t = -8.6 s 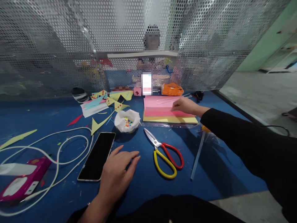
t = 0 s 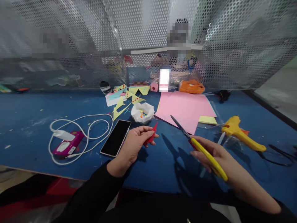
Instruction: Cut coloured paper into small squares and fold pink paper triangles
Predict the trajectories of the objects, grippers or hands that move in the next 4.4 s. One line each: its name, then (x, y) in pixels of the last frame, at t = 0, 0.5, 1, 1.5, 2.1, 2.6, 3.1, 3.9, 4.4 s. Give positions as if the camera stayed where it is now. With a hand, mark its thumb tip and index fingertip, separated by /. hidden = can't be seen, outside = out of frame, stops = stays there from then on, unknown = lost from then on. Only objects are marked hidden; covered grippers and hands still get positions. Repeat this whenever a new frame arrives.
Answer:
scissors with yellow and red handles: (196, 144) (188, 148) (179, 158) (179, 157) (189, 149) (185, 152) (187, 152) (193, 146) (191, 145)
red paper scrap: (151, 136) (150, 140) (152, 138) (152, 139) (160, 142) (168, 165) (168, 159) (172, 151) (167, 145)
left hand: (155, 130)/(154, 131) (154, 132)/(154, 136) (155, 134)/(156, 136) (156, 135)/(156, 138) (162, 141)/(162, 144) (171, 152)/(173, 153) (150, 138)/(149, 140) (174, 154)/(170, 156) (171, 147)/(166, 152)
right hand: (189, 150)/(186, 142) (192, 162)/(178, 140) (173, 165)/(167, 148) (173, 164)/(167, 149) (175, 155)/(177, 142) (170, 158)/(172, 144) (171, 155)/(173, 144) (177, 147)/(180, 138) (176, 146)/(179, 136)

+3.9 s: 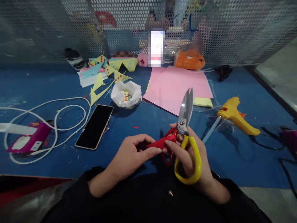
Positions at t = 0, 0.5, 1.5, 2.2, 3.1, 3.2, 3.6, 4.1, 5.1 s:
scissors with yellow and red handles: (184, 138) (182, 137) (176, 140) (163, 155) (165, 155) (169, 152) (177, 139) (176, 137) (178, 166)
red paper scrap: (159, 144) (154, 138) (141, 131) (128, 122) (129, 123) (130, 123) (147, 148) (152, 141) (132, 128)
left hand: (161, 148)/(158, 149) (158, 140)/(152, 145) (147, 130)/(148, 135) (134, 119)/(136, 121) (136, 120)/(137, 121) (136, 121)/(138, 123) (151, 147)/(152, 153) (152, 141)/(150, 140) (139, 131)/(137, 136)
right hand: (165, 140)/(170, 127) (164, 140)/(169, 126) (163, 148)/(164, 130) (154, 164)/(149, 143) (154, 160)/(149, 147) (156, 158)/(153, 142) (158, 147)/(161, 128) (158, 141)/(160, 127) (168, 187)/(163, 166)

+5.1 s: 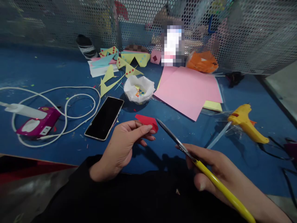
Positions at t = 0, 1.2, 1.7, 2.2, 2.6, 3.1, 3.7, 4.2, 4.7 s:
scissors with yellow and red handles: (197, 163) (192, 163) (192, 163) (192, 163) (192, 162) (188, 163) (186, 163) stops
red paper scrap: (148, 122) (152, 125) (153, 126) stops
right hand: (190, 180)/(177, 161) (187, 179)/(168, 160) (187, 178)/(175, 168) (182, 175)/(176, 169) (179, 170)/(175, 168) (176, 172)/(175, 166) (177, 193)/(174, 166) (172, 172)/(172, 167) (170, 184)/(170, 160)

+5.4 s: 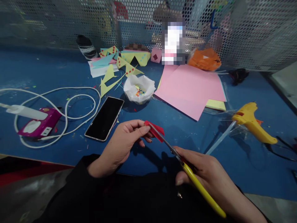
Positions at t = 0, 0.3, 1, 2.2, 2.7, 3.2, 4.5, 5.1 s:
scissors with yellow and red handles: (185, 166) (187, 166) (185, 167) (190, 162) (198, 152) (189, 147) (187, 153) (181, 143)
red paper scrap: (155, 130) (156, 129) (155, 131) (154, 133) (157, 135) (164, 144) (163, 156) (113, 81)
left hand: (153, 127)/(152, 131) (151, 124)/(151, 129) (151, 125)/(151, 128) (150, 125)/(150, 128) (151, 127)/(152, 131) (156, 135)/(159, 141) (158, 147)/(165, 149) (115, 89)/(121, 87)
right hand: (172, 176)/(170, 162) (172, 172)/(174, 167) (170, 191)/(168, 155) (178, 174)/(171, 157) (178, 155)/(176, 140) (170, 149)/(169, 136) (169, 162)/(165, 145) (164, 144)/(166, 132)

